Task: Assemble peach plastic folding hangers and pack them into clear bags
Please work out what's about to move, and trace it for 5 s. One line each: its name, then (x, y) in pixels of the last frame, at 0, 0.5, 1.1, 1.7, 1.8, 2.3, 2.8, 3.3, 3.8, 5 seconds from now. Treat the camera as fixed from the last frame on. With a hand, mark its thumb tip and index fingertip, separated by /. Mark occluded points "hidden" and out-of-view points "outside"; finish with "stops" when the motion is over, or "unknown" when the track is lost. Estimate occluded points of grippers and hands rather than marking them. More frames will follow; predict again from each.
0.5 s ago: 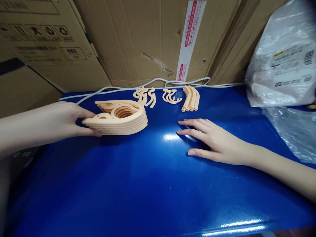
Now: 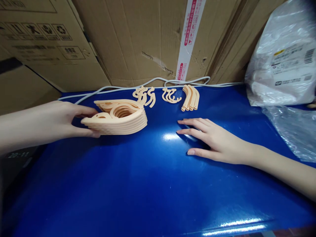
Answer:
peach curved hanger arm: hidden hidden hidden hidden hidden hidden (187, 142) (182, 154) (184, 155) (186, 158)
peach curved hanger arm: hidden hidden hidden hidden hidden hidden (186, 134) (181, 148) (185, 150) (184, 151)
right hand: (188, 153)/(177, 134) (188, 154)/(178, 134) (188, 155)/(178, 132) (191, 117)/(191, 114) (192, 100)/(198, 95) (190, 94)/(196, 88) (198, 144)/(188, 138) (190, 155)/(180, 146) (190, 165)/(185, 149) (205, 113)/(204, 117)

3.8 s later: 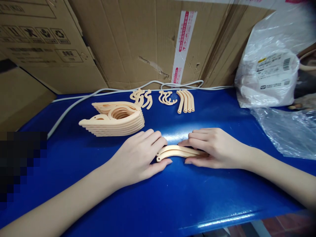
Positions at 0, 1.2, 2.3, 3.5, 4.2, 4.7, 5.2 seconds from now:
peach hanger hook: hidden hidden (168, 101) (186, 133) stops
peach S-shaped hanger piece: hidden hidden hidden hidden hidden (140, 100) (149, 101)
left hand: (170, 158)/(164, 151) (166, 159)/(164, 154) (170, 157)/(167, 141) (165, 154)/(173, 151) (124, 72)/(121, 84) (141, 94)/(138, 96) (153, 96)/(149, 98)
right hand: (186, 162)/(180, 148) (197, 114)/(197, 118) (173, 102)/(172, 103) (195, 141)/(194, 142) (195, 113)/(192, 108) (180, 96)/(186, 92) (182, 100)/(185, 93)

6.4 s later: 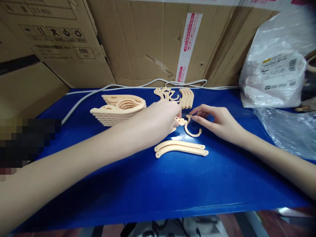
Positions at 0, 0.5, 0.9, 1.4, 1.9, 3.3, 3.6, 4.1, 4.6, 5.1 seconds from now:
peach curved hanger arm: (182, 148) (182, 148) (182, 148) (182, 148) (182, 148) (182, 148) (182, 148) (184, 148) (188, 150) (190, 153)
peach hanger hook: (189, 128) (189, 130) (189, 131) (187, 130) (187, 130) (187, 130) (187, 130) (188, 130) (190, 130) (197, 114)
peach S-shaped hanger piece: (177, 122) (172, 125) (170, 126) (167, 128) (166, 128) (167, 125) stops
left hand: (174, 121)/(175, 122) (173, 123)/(176, 121) (172, 124)/(174, 119) (164, 132)/(165, 133) (152, 135)/(166, 133) (155, 136)/(167, 128) (168, 145)/(170, 140) (171, 149)/(168, 150) (175, 148)/(172, 152) (173, 148)/(173, 150)
right hand: (191, 118)/(190, 118) (189, 127)/(186, 126) (188, 128)/(185, 126) (190, 129)/(185, 129) (184, 138)/(175, 130) (191, 123)/(182, 119) (194, 121)/(185, 119) (194, 122)/(189, 120) (196, 121)/(196, 123) (183, 126)/(189, 127)

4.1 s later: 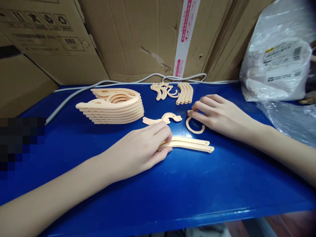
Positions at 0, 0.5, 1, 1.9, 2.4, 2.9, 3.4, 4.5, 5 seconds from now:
peach curved hanger arm: (185, 145) (190, 148) (192, 151) (153, 133) (163, 138) (164, 130) (167, 127) (152, 130) (152, 131)
peach hanger hook: (189, 124) (191, 125) (201, 101) (184, 108) (184, 107) (189, 104) (190, 103) (187, 106) (188, 106)
left hand: (170, 146)/(167, 148) (175, 145)/(172, 150) (173, 144)/(173, 148) (165, 111)/(163, 131) (167, 142)/(158, 141) (164, 133)/(169, 126) (167, 131)/(168, 134) (170, 136)/(174, 126) (169, 134)/(174, 129)
right hand: (196, 115)/(189, 115) (198, 115)/(197, 118) (184, 118)/(191, 120) (176, 122)/(182, 124) (179, 116)/(180, 116) (181, 115)/(185, 112) (183, 114)/(185, 105) (181, 118)/(182, 107) (181, 116)/(177, 104)

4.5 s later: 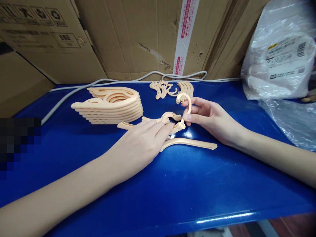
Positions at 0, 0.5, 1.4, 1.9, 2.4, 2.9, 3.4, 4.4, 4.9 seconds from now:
peach curved hanger arm: (151, 130) (151, 131) (151, 134) (151, 133) (143, 130) (147, 137) (143, 150) (142, 148) (141, 152)
peach curved hanger arm: (188, 142) (188, 142) (188, 142) (188, 142) (188, 142) (188, 142) (177, 140) (182, 134) (181, 136)
peach hanger hook: (188, 105) (188, 105) (187, 107) (187, 108) (187, 109) (174, 108) (169, 112) (167, 114) (170, 115)
left hand: (170, 136)/(174, 126) (169, 135)/(174, 129) (161, 135)/(172, 129) (158, 136)/(172, 130) (170, 136)/(171, 131) (173, 132)/(171, 134) (169, 131)/(169, 130) (169, 127)/(171, 130) (170, 132)/(171, 130)
right hand: (181, 118)/(182, 106) (182, 115)/(177, 103) (180, 118)/(176, 105) (179, 120)/(178, 108) (178, 125)/(183, 115) (175, 138)/(175, 128) (180, 138)/(177, 142) (177, 137)/(176, 136) (177, 138)/(178, 136)

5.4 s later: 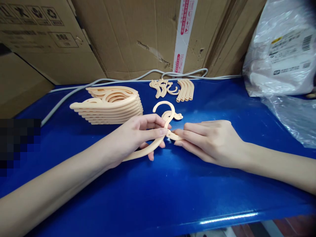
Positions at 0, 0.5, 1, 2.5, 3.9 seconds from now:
peach curved hanger arm: (142, 153) (142, 153) (142, 153) (139, 143) (178, 147)
peach curved hanger arm: (180, 138) (180, 138) (181, 137) (194, 122) (192, 97)
peach hanger hook: (171, 112) (173, 112) (173, 112) (184, 122) (194, 110)
left hand: (171, 133)/(168, 132) (172, 133)/(170, 133) (173, 134)/(172, 134) (172, 141)/(165, 141) (176, 149)/(169, 149)
right hand: (178, 141)/(178, 138) (180, 140)/(180, 141) (179, 141)/(184, 142) (181, 147)/(181, 110) (197, 114)/(193, 111)

